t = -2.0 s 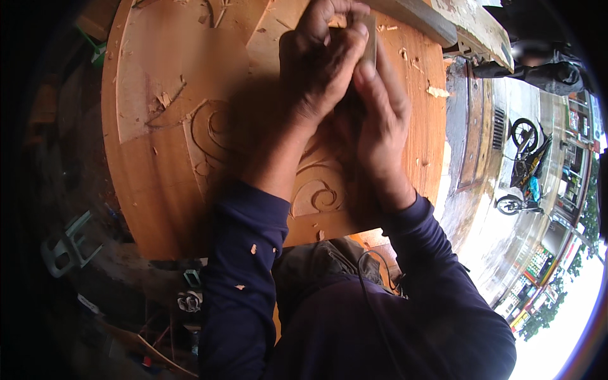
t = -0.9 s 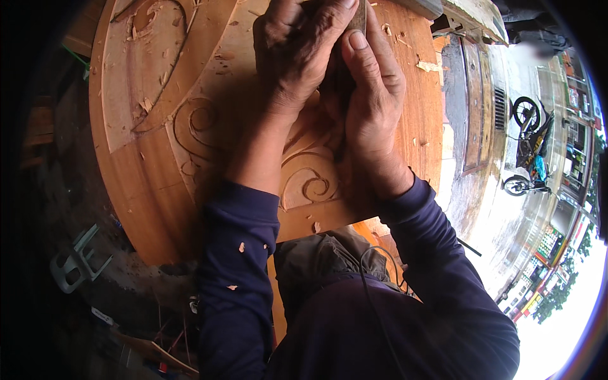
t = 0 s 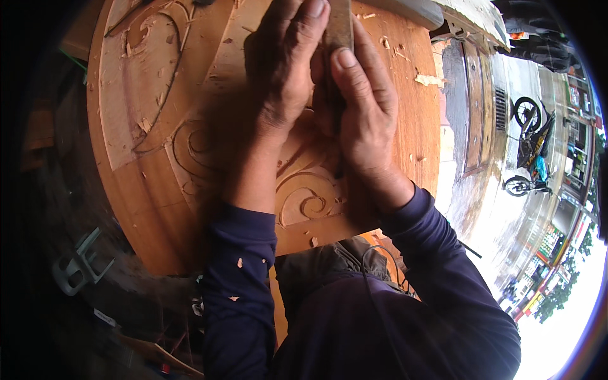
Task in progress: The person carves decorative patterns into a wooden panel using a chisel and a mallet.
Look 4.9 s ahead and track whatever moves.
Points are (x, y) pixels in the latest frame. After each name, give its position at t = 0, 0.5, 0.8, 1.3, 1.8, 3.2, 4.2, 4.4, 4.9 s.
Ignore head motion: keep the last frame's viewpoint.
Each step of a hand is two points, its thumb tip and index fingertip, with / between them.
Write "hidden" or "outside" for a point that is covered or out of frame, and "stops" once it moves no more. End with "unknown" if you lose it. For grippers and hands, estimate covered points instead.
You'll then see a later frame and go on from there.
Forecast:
wooden-handled chisel: (334, 52) (315, 75) (342, 65) (328, 60) (313, 74) (366, 105) (365, 106) (364, 99) (382, 112)
left hand: (310, 3)/outside (297, 19)/(313, 19) (324, 9)/(336, 2) (316, 13)/outside (297, 16)/(304, 10) (371, 35)/(388, 27) (356, 26)/(370, 18) (361, 39)/(365, 35) (355, 4)/(384, 1)
right hand: (342, 57)/(339, 25) (321, 81)/(318, 35) (349, 59)/(345, 23) (340, 61)/(335, 19) (313, 89)/(314, 45) (385, 89)/(384, 39) (377, 101)/(383, 47) (365, 103)/(371, 53) (401, 89)/(394, 59)

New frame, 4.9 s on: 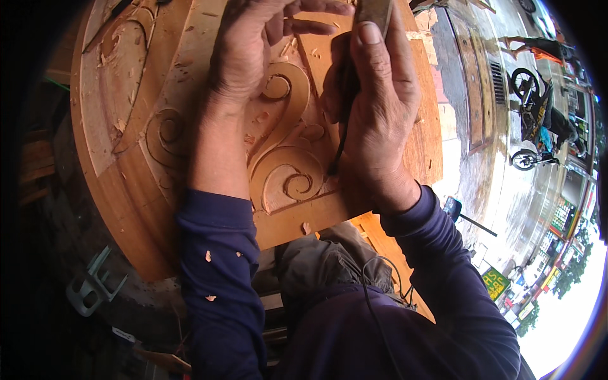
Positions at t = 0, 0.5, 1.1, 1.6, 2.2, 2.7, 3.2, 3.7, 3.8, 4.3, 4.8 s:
wooden-handled chisel: (354, 62) (345, 73) (360, 55) (397, 84) (321, 62) (337, 65) (375, 70) (379, 59) (384, 56) (376, 62) (396, 94)
left hand: outside outside (365, 15)/(374, 1) (402, 48)/(415, 16) outside outside outside (387, 17)/outside (387, 22)/outside (368, 9)/outside (392, 9)/outside
right hand: (368, 29)/(357, 5) (385, 34)/outside (369, 45)/(379, 13) (410, 72)/(420, 40) (341, 51)/(313, 36) (362, 43)/(355, 22) (394, 42)/(406, 13) (390, 54)/(402, 21) (389, 59)/(400, 25) (390, 61)/(385, 35) (429, 67)/(432, 39)

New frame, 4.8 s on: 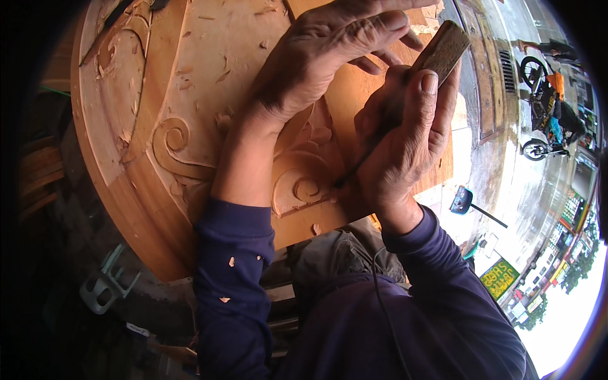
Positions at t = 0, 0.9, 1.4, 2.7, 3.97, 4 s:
wooden-handled chisel: (405, 99) (360, 64) (341, 67) (368, 81) (319, 75) (318, 74)
left hand: (398, 10)/outside outside outside outside outside outside
right hand: (439, 73)/(441, 38) (388, 30)/outside (349, 48)/outside (389, 63)/(399, 21) (331, 69)/(332, 9) (329, 70)/(330, 10)

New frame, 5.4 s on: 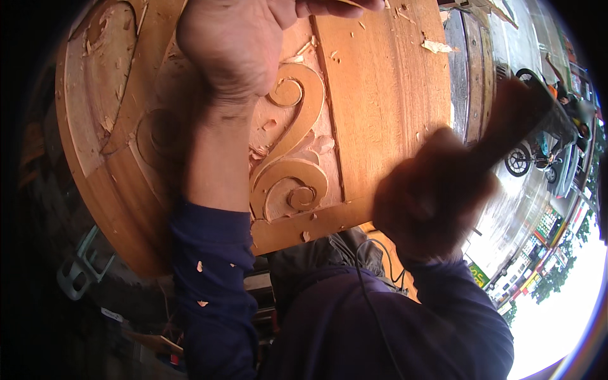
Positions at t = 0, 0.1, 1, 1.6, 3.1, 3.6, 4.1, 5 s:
wooden-handled chisel: (494, 147) (500, 152) (381, 81) (367, 83) (370, 258) (357, 297) (319, 356) (192, 309)
left hand: outside outside (403, 3)/outside (373, 2)/outside outside (308, 121)/(321, 83) (285, 138)/(298, 94) (232, 311)/(223, 298)
right hand: (462, 134)/(429, 74) (505, 156)/(472, 113) (393, 81)/(404, 33) (378, 86)/(387, 28) (374, 258)/(380, 247) (362, 296)/(368, 289) (311, 352)/(330, 356) (202, 311)/(205, 288)

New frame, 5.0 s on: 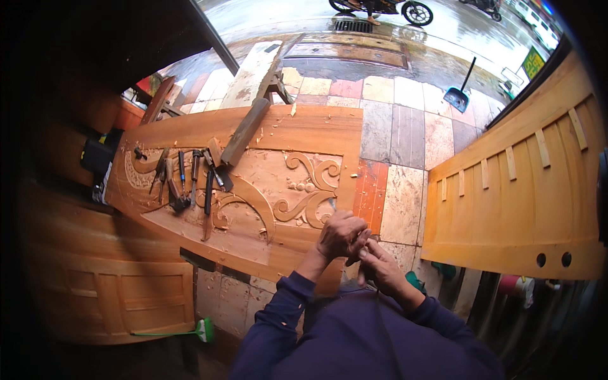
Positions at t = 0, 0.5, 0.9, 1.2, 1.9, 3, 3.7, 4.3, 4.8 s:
wooden-handled chisel: (362, 261) (334, 206) (326, 197) (331, 204) (330, 204) (361, 200) (304, 217) (204, 182) (202, 185)
black-handled chisel: (208, 193) (208, 193) (208, 193) (208, 193) (208, 193) (208, 193) (208, 193) (208, 193) (222, 192)
left hand: (369, 230)/(360, 231) (348, 180)/(346, 191) (344, 168)/(343, 185) (352, 183)/(349, 191) (353, 184)/(348, 191) (336, 174)/(339, 165) (293, 221)/(301, 210) (208, 190)/(200, 185) (224, 206)/(222, 198)
right hand: (363, 251)/(355, 244) (341, 201)/(338, 189) (333, 194)/(338, 186) (342, 204)/(348, 193) (343, 201)/(345, 191) (354, 215)/(370, 203) (341, 218)/(330, 212) (342, 215)/(338, 206) (330, 220)/(327, 209)

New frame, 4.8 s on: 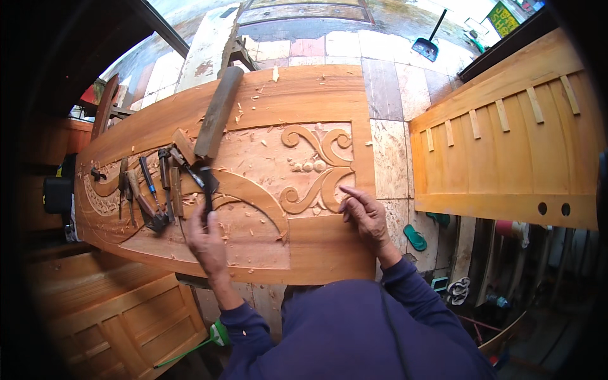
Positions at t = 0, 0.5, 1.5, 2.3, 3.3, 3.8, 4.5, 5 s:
black-handled chisel: (207, 198) (404, 146) (395, 133) (381, 92) (345, 123) (354, 121) (356, 97) (343, 74)
left hand: (214, 213)/(209, 205) (391, 161)/(388, 148) (390, 118)/(381, 125) (269, 99)/(273, 97) (260, 102)/(269, 102) stops
right hand: (351, 201)/(342, 188) (424, 139)/(400, 133) (419, 127)/(404, 130) (422, 88)/(377, 83) (384, 129)/(331, 117) (373, 119)/(340, 119) (397, 96)/(344, 93) (356, 38)/(340, 57)

